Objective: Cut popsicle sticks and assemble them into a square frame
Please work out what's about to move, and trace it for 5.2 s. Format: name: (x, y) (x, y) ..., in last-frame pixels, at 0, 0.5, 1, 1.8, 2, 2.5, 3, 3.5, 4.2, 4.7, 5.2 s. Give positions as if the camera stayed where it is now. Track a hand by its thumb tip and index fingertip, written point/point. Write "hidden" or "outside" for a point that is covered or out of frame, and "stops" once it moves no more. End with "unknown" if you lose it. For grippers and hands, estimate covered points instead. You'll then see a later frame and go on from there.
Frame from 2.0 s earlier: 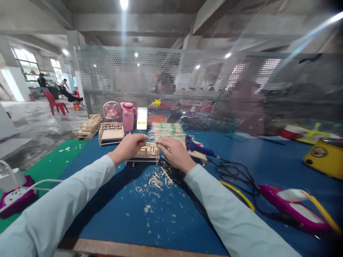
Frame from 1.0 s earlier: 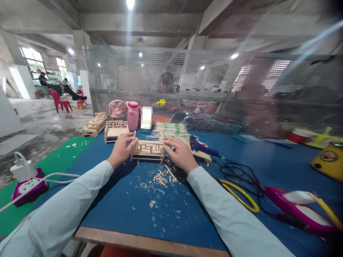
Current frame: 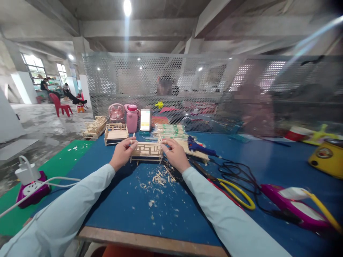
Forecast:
thin wooden stick: (148, 143) (147, 138) (151, 165) (151, 160) (158, 162) (162, 170) (158, 163) (157, 166) (156, 165) (157, 169) (147, 140)
blue-handled cutting pliers: (171, 171) (171, 171) (171, 171) (190, 153) (183, 149) (183, 157) (175, 167) (173, 170) (179, 165) (181, 174) (173, 171)
left hand: (136, 144)/(139, 143) (138, 144)/(137, 138) (157, 160)/(155, 157) (154, 160)/(158, 169) (165, 173)/(164, 171) (170, 179)/(165, 184) (159, 165)/(156, 177) (159, 167)/(156, 179) (158, 165)/(157, 177) (156, 171)/(158, 177) (139, 133)/(142, 129)
right hand: (162, 145)/(160, 146) (163, 146)/(160, 148) (193, 178)/(191, 176) (201, 167)/(205, 168) (197, 165)/(199, 173) (182, 193)/(169, 157) (194, 189)/(171, 159) (188, 188)/(168, 163) (188, 190)/(168, 172) (175, 177)/(174, 160) (163, 141)/(161, 144)

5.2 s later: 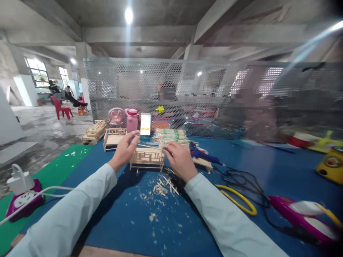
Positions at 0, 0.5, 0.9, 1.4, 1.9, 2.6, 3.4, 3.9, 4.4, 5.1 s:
thin wooden stick: (147, 146) (149, 149) (150, 150) (149, 150) (148, 150) (150, 150) (156, 168) (167, 187) (176, 202) (163, 174)
blue-handled cutting pliers: (174, 178) (174, 178) (174, 178) (174, 178) (174, 178) (174, 178) (189, 187) (198, 168) (191, 175) (178, 181)
left hand: (139, 140)/(142, 136) (139, 149)/(140, 150) (139, 149)/(140, 152) (138, 149)/(140, 152) (134, 148)/(136, 146) (139, 150)/(140, 151) (155, 169)/(153, 178) (171, 189)/(165, 199) (177, 198)/(174, 211) (166, 175)/(162, 185)
right hand: (164, 149)/(162, 151) (161, 151)/(159, 154) (166, 154)/(164, 150) (162, 152)/(160, 152) (162, 152)/(159, 152) (165, 152)/(162, 152) (186, 190)/(190, 183) (207, 186)/(204, 180) (194, 216)/(172, 174) (197, 210)/(176, 172)

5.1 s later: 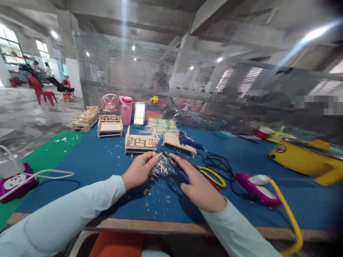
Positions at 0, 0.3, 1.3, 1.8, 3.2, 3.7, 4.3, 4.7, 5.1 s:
thin wooden stick: (158, 156) (158, 156) (161, 157) (154, 153) (153, 149) (155, 150) (156, 154) (157, 157) (160, 160)
blue-handled cutting pliers: (171, 161) (172, 162) (172, 163) (175, 166) (170, 173) stops
red and yellow scissors: (209, 176) (209, 176) (209, 176) (209, 176) (194, 168) (181, 173) (176, 175) (176, 179) (180, 181)
left hand: (162, 156)/(157, 165) (162, 157)/(158, 166) (162, 156)/(156, 168) (158, 154)/(156, 161) (155, 150)/(156, 156) (157, 152)/(155, 161) (157, 155)/(152, 166) (158, 159)/(157, 169) (160, 161)/(159, 172)
right hand: (185, 183)/(169, 155) (186, 183)/(168, 154) (181, 191)/(165, 168) (183, 181)/(173, 156) (185, 169)/(184, 156) (168, 171)/(163, 163) (166, 171)/(163, 169) (173, 176)/(165, 168) (175, 180)/(165, 166)

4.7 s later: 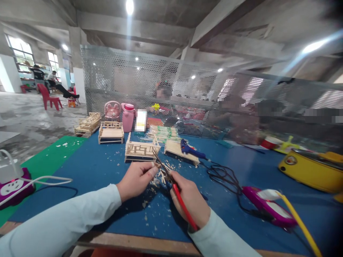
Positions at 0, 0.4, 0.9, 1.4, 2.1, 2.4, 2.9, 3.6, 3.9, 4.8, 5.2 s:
thin wooden stick: (156, 166) (160, 169) (161, 171) (148, 147) (150, 143) (150, 143) (142, 142) (145, 143) (143, 143) (144, 144) (147, 154)
red and yellow scissors: (176, 191) (179, 194) (180, 193) (203, 184) (206, 183) stops
left hand: (158, 168)/(157, 179) (160, 170)/(159, 182) (160, 173)/(162, 180) (148, 153)/(152, 155) (144, 144)/(149, 143) (145, 144)/(150, 141) (126, 135)/(128, 137) (133, 142)/(134, 144) (132, 139)/(133, 141) (134, 146)/(134, 142) (144, 150)/(147, 152)
right hand: (174, 187)/(165, 178) (175, 192)/(165, 176) (177, 190)/(169, 184) (198, 183)/(195, 177) (190, 163)/(183, 158) (154, 145)/(152, 146) (155, 144)/(152, 147) (160, 146)/(156, 143) (156, 144)/(153, 146) (156, 145)/(153, 145) (149, 155)/(146, 159)

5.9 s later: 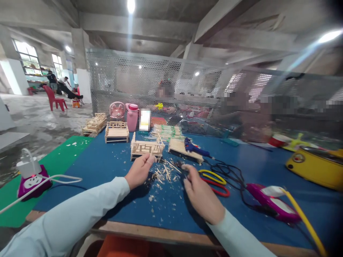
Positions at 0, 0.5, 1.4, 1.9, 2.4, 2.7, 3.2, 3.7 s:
thin wooden stick: (150, 153) (167, 167) (160, 162) (160, 162) (161, 161) (158, 161) (160, 163) (133, 139)
blue-handled cutting pliers: (183, 173) (186, 158) (175, 166) (174, 168) (175, 168) (181, 173) (181, 182) (181, 182)
left hand: (154, 156)/(156, 163) (170, 171)/(165, 182) (164, 163)/(171, 165) (164, 163)/(167, 170) (164, 163)/(166, 171) (157, 160)/(161, 167) (158, 165)/(159, 168) (140, 146)/(138, 142)
right hand: (185, 178)/(182, 166) (175, 179)/(175, 163) (192, 187)/(170, 158) (186, 185)/(167, 159) (183, 182)/(167, 164) (181, 179)/(177, 165) (200, 154)/(194, 146) (193, 153)/(193, 148)

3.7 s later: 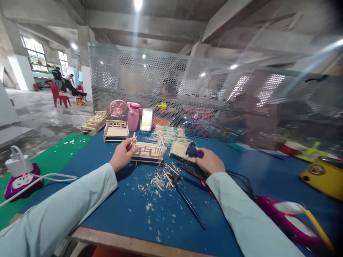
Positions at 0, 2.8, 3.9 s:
thin wooden stick: (132, 140) (129, 136) (153, 141)
blue hot glue gun: (194, 151) (168, 150) hidden
left hand: (139, 148)/(137, 143) (127, 140)/(133, 140) (152, 143)/(152, 145)
right hand: (197, 157)/(196, 151) (166, 156)/(164, 149) unknown

